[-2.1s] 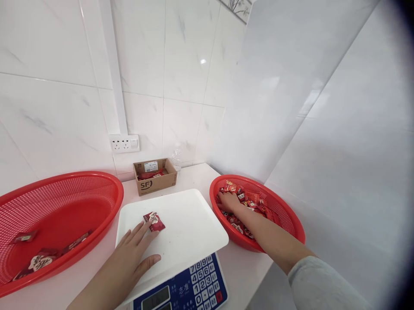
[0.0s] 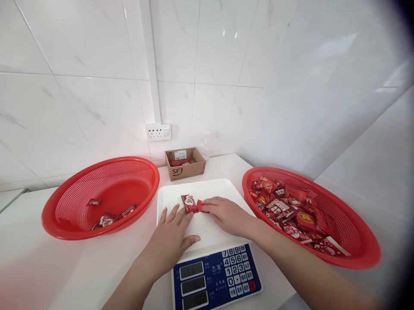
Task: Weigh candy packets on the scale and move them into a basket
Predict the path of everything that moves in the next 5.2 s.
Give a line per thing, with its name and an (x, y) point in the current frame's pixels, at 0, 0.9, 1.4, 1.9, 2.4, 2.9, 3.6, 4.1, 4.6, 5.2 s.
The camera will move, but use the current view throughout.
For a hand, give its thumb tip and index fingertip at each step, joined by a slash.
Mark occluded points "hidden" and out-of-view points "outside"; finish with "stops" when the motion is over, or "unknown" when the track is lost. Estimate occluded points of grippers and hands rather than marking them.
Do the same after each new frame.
small dark red candy packet with white label: (189, 203) (197, 190) (203, 190) stops
red candy packet with round white logo: (201, 206) (210, 203) (215, 201) (215, 201) (215, 201) (215, 201) (215, 201) (215, 201) (208, 199) (207, 199)
white and red lettered candy packet: hidden hidden hidden hidden hidden (271, 202) (200, 222) (191, 215) (192, 209) (192, 209)
left hand: (200, 235)/(194, 212) (195, 238)/(194, 216) (195, 236)/(194, 215) (192, 236)/(193, 216) (194, 235)/(194, 216) (194, 236)/(194, 217) (198, 235)/(198, 208) (196, 243)/(195, 218) (195, 233)/(193, 213) (195, 232)/(193, 212)
right hand: (211, 212)/(198, 210) (211, 208)/(196, 199) (231, 193)/(221, 181) (263, 204)/(260, 196) (256, 199)/(255, 193) (259, 186)/(261, 188) (209, 214)/(196, 204) (199, 222)/(187, 210) (214, 209)/(204, 200) (211, 202)/(200, 194)

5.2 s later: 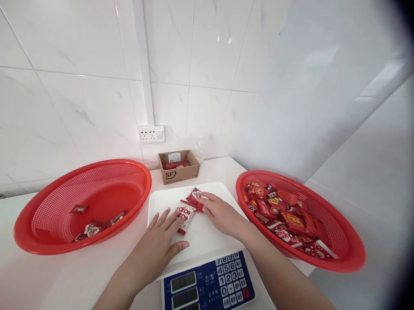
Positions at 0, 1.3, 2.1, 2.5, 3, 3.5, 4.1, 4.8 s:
red and black candy packet: hidden hidden hidden hidden hidden (240, 190) (202, 229) (200, 219)
left hand: (188, 241)/(186, 218) (181, 233)/(181, 217) (183, 234)/(183, 219) (182, 232)/(183, 220) (183, 232)/(183, 220) (184, 234)/(188, 221) (181, 232)/(187, 218) (188, 245)/(193, 223)
right hand: (205, 207)/(194, 199) (277, 207)/(271, 210) (253, 224)/(242, 209) (252, 215)/(242, 209) (256, 195)/(254, 198) (246, 189)/(240, 186) (211, 237)/(198, 237) (205, 226)/(195, 218)

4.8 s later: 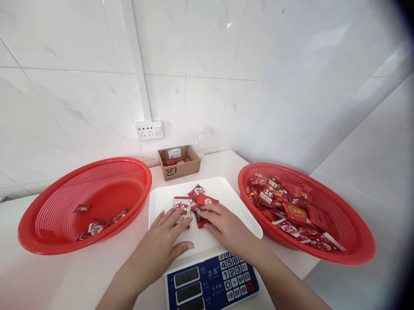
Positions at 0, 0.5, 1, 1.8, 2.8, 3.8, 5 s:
white and red lettered candy packet: (182, 210) (182, 214) (182, 214) (183, 214) (184, 218) stops
left hand: (189, 242)/(193, 219) (189, 246)/(192, 222) (188, 244)/(192, 222) (186, 241)/(190, 228) (186, 242)/(191, 232) (183, 238)/(190, 222) (183, 239)/(191, 223)
right hand: (206, 222)/(196, 214) (208, 222)/(199, 211) (210, 225)/(200, 211) (214, 211)/(205, 210) (206, 202)/(192, 198) (207, 216)/(200, 211) (211, 208)/(206, 204)

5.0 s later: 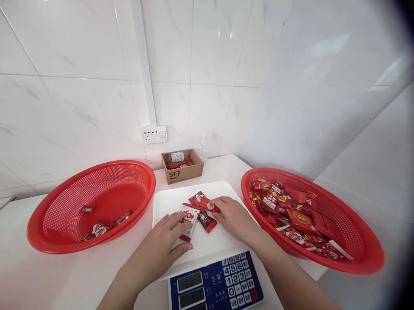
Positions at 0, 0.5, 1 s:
left hand: (187, 242)/(195, 226) (188, 241)/(196, 224) (199, 240)/(200, 209)
right hand: (215, 211)/(209, 207) (218, 211)/(209, 203) (266, 223)/(258, 212)

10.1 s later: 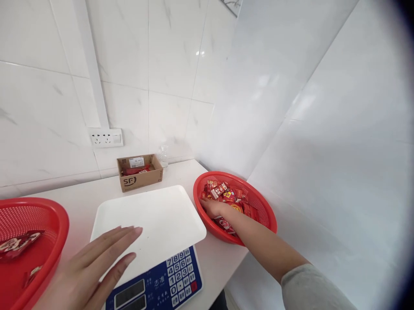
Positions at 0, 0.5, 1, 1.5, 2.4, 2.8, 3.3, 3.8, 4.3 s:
small red candy packet with dark lettering: hidden (209, 192) (163, 196) (133, 216) (137, 225) (133, 221) (133, 226) (136, 227) (139, 227)
red snack packet with white and yellow print: hidden (216, 208) (178, 216) (173, 228) (157, 247) (156, 244) (153, 245) (151, 245) (153, 241)
left hand: (127, 260)/(139, 230) (123, 245)/(131, 220) (130, 238)/(139, 215) (130, 241)/(138, 218) (135, 239)/(144, 225) (128, 240)/(141, 228) (136, 238)/(143, 229) (137, 240)/(148, 226) (139, 242)/(149, 225)
right hand: (203, 219)/(194, 203) (212, 194)/(206, 188) (170, 199)/(162, 186) (168, 237)/(162, 219) (152, 254)/(145, 231) (155, 255)/(147, 232) (155, 248)/(144, 232) (155, 248)/(146, 231) (210, 219)/(202, 210)

